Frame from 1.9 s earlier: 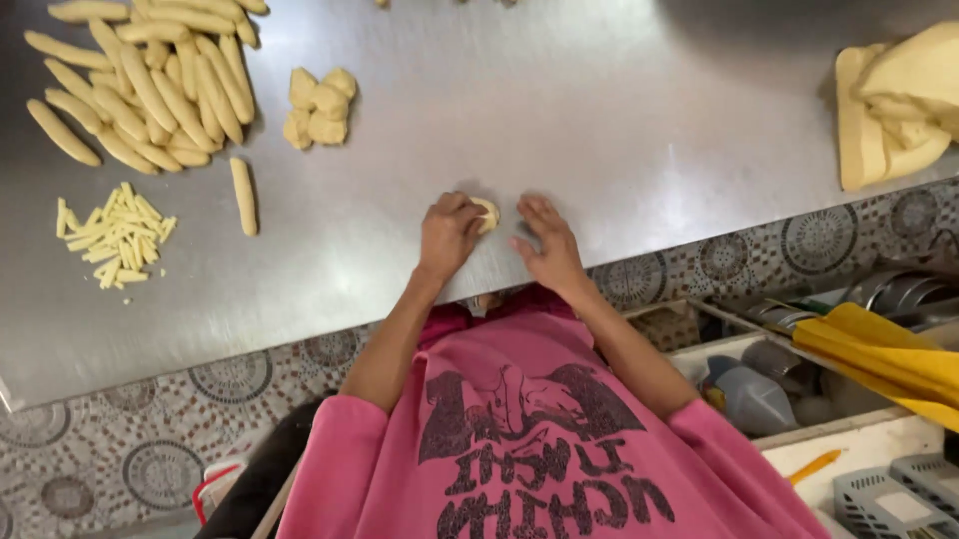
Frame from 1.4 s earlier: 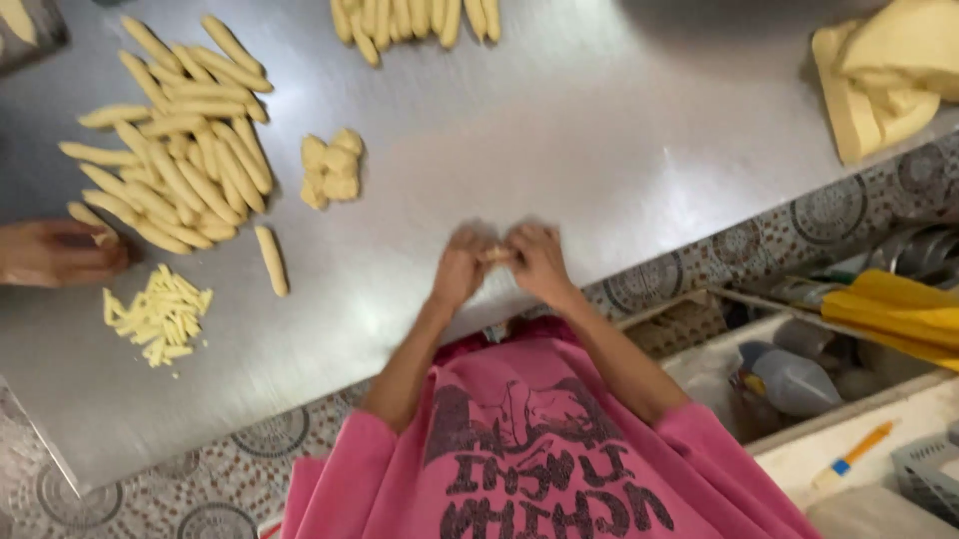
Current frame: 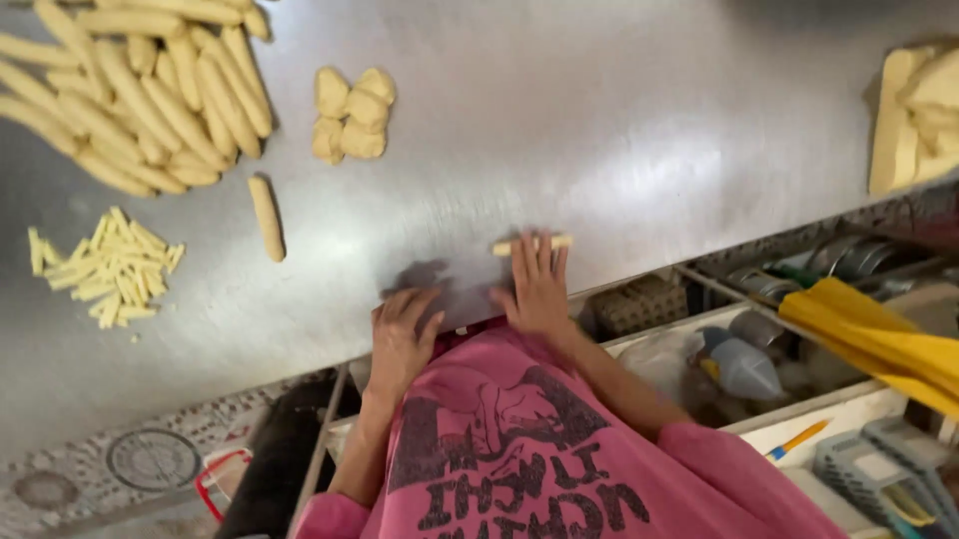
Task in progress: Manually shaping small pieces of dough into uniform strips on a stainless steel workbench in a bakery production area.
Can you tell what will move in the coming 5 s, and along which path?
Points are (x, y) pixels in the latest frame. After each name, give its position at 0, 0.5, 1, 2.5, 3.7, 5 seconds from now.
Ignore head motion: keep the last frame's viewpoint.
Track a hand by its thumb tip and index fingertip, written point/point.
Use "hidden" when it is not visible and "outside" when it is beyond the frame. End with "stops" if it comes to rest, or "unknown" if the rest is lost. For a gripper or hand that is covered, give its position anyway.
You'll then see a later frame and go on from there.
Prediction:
small dough piece: (533, 244) (513, 247) (161, 144) hidden hidden hidden
small dough piece: (366, 108) (366, 108) (347, 141) (512, 243) (469, 241) (518, 245)
left hand: (440, 317)/(438, 294) (309, 291)/(292, 276) (187, 162)/(136, 135) (319, 234)/(323, 226) (94, 326)/(66, 303) (509, 255)/(499, 238)
right hand: (487, 285)/(513, 231) (501, 263)/(502, 230) (284, 172)/(282, 145) (515, 275)/(526, 229) (286, 253)/(294, 250) (509, 263)/(515, 232)

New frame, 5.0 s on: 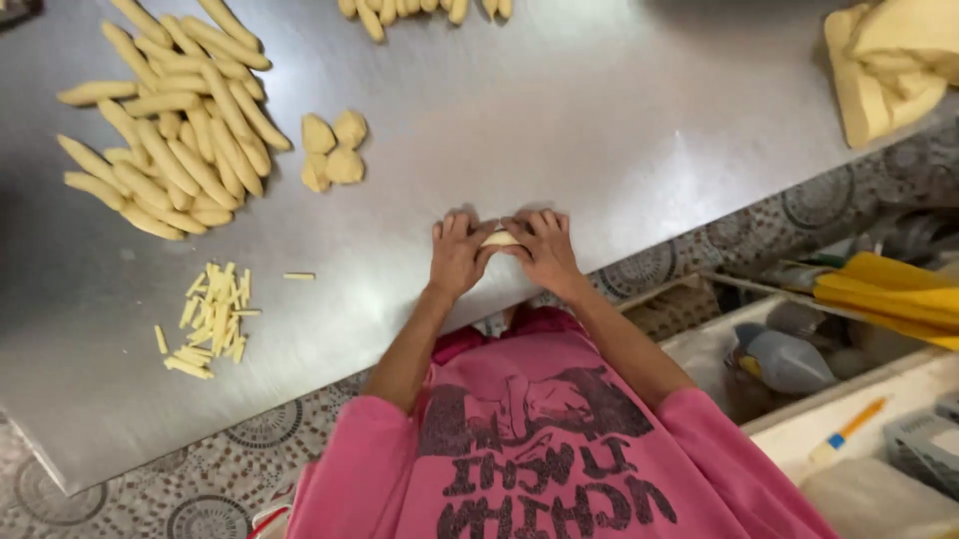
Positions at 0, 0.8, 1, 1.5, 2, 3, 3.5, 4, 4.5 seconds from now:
small dough piece: (502, 237) (481, 180) (485, 226) (496, 226) (374, 266) hidden hidden hidden hidden
small dough piece: (351, 129) (351, 129) (351, 129) (351, 129) (346, 127) (499, 218) (501, 226) (496, 213) (476, 207)
left hand: (501, 253)/(491, 240) (429, 287)/(424, 264) (518, 275)/(510, 238) (536, 241)/(527, 204) (383, 245)/(379, 231) (491, 225)/(489, 219) (504, 225)/(500, 216) (503, 233)/(498, 212) (424, 254)/(419, 226)
right hand: (500, 257)/(501, 230) (447, 200)/(473, 150) (517, 288)/(529, 238) (604, 227)/(613, 205) (338, 125)/(336, 99) (530, 224)/(529, 200) (502, 239)/(511, 228) (499, 234)/(498, 214) (446, 229)/(467, 182)

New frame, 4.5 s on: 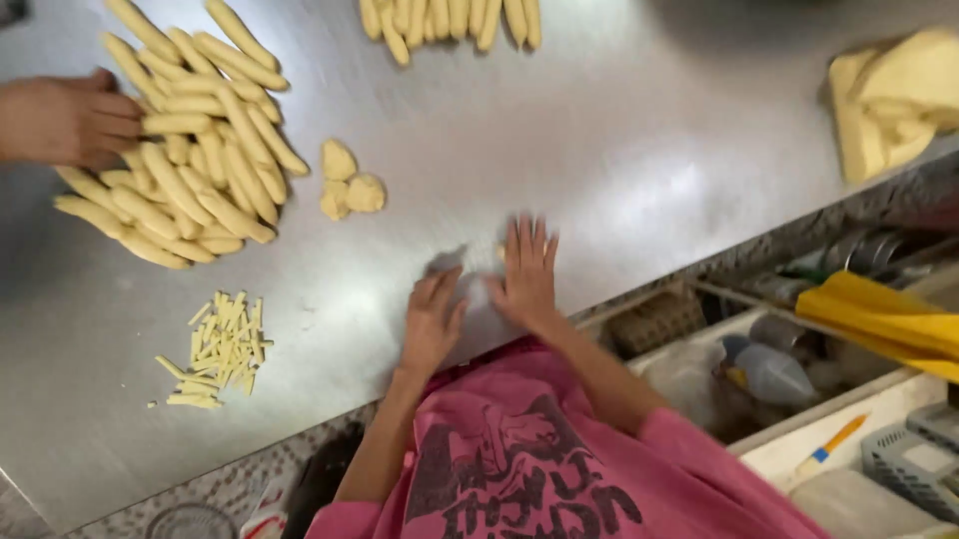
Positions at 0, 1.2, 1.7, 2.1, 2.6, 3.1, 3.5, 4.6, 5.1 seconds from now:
small dough piece: (518, 253) (537, 284) (319, 300) hidden hidden hidden hidden hidden hidden
small dough piece: (364, 193) (364, 193) (370, 217) (549, 275) (555, 263) (554, 260) (555, 267) hidden (529, 274)
left hand: (467, 302)/(464, 274) (555, 298)/(550, 266) (307, 301)/(283, 275) (216, 314)/(218, 301) (281, 298)/(275, 297) (547, 255)/(545, 251) (553, 266)/(547, 242) (428, 345)/(416, 317) (527, 303)/(531, 274)
right hand: (485, 274)/(511, 228) (553, 256)/(557, 218) (372, 226)/(377, 206) (546, 285)/(553, 251) (539, 302)/(553, 254) (552, 249)/(548, 232) (555, 270)/(564, 254) (490, 197)/(511, 145) (537, 329)/(550, 279)

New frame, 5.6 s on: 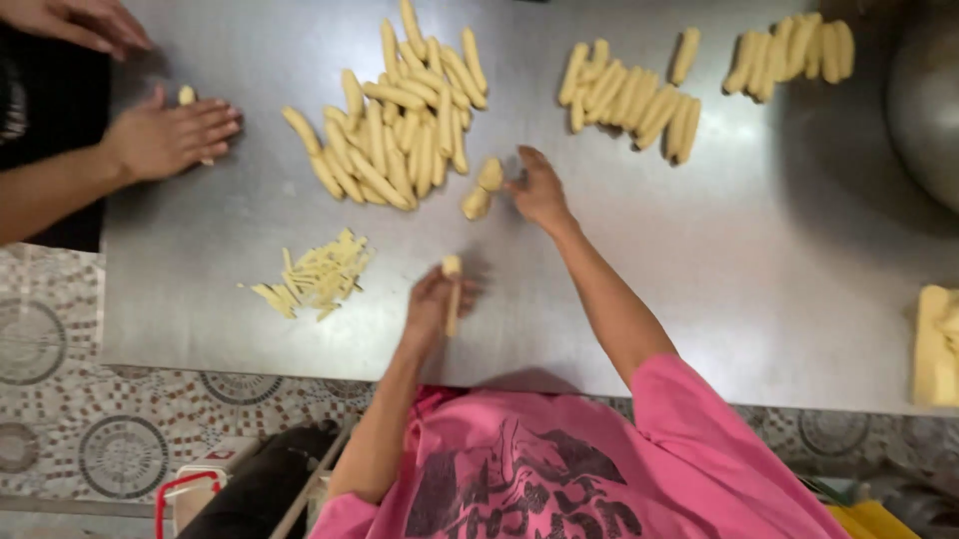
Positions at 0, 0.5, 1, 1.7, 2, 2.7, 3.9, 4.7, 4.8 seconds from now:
small dough piece: (490, 174) (625, 329) (641, 328) (643, 328) (642, 330) (643, 328) (629, 316) (647, 249) (636, 284)
pinch of thin yellow sticks: hidden hidden hidden (363, 235) (364, 239) (646, 322) hidden hidden hidden
left hand: (460, 279)/(460, 265) (358, 242)/(353, 238) (354, 241)/(353, 231) (360, 239)/(358, 234) (364, 243)/(358, 237) (647, 326)/(648, 320) (634, 341)/(623, 328) (489, 337)/(498, 318) (476, 279)/(473, 263)
right hand: (510, 188)/(517, 157) (619, 322)/(624, 307) (618, 351)/(643, 317) (610, 358)/(642, 323) (594, 359)/(627, 323) (666, 346)/(672, 327) (641, 344)/(643, 327) (634, 221)/(670, 188) (611, 276)/(639, 240)

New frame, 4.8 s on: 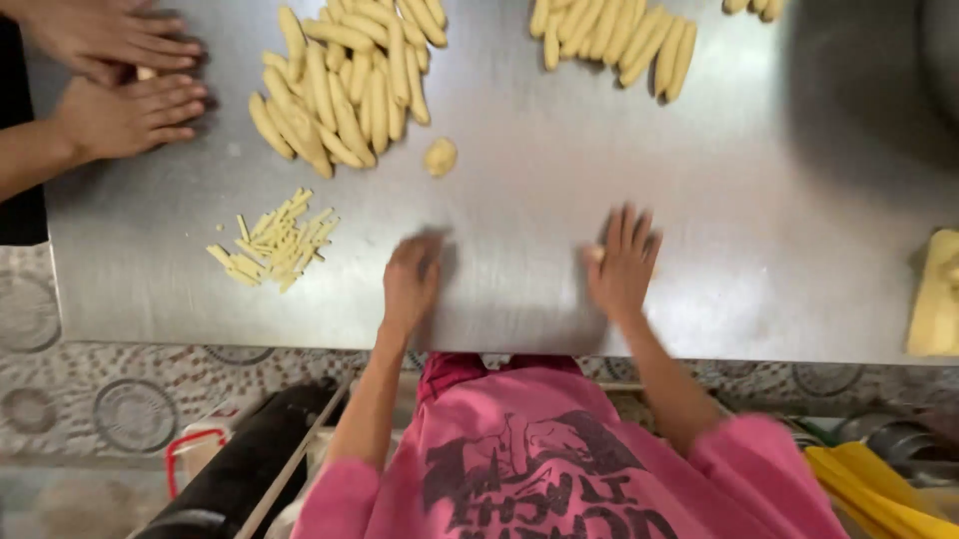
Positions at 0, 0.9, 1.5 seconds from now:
small dough piece: (614, 256) (436, 112) (436, 112)
small dough piece: (439, 157) (526, 239) (573, 282)
left hand: (440, 260)/(437, 243) (581, 298)/(592, 277) (518, 297)/(525, 255)
right hand: (585, 251)/(614, 212) (598, 303)/(605, 269) (572, 338)/(585, 292)

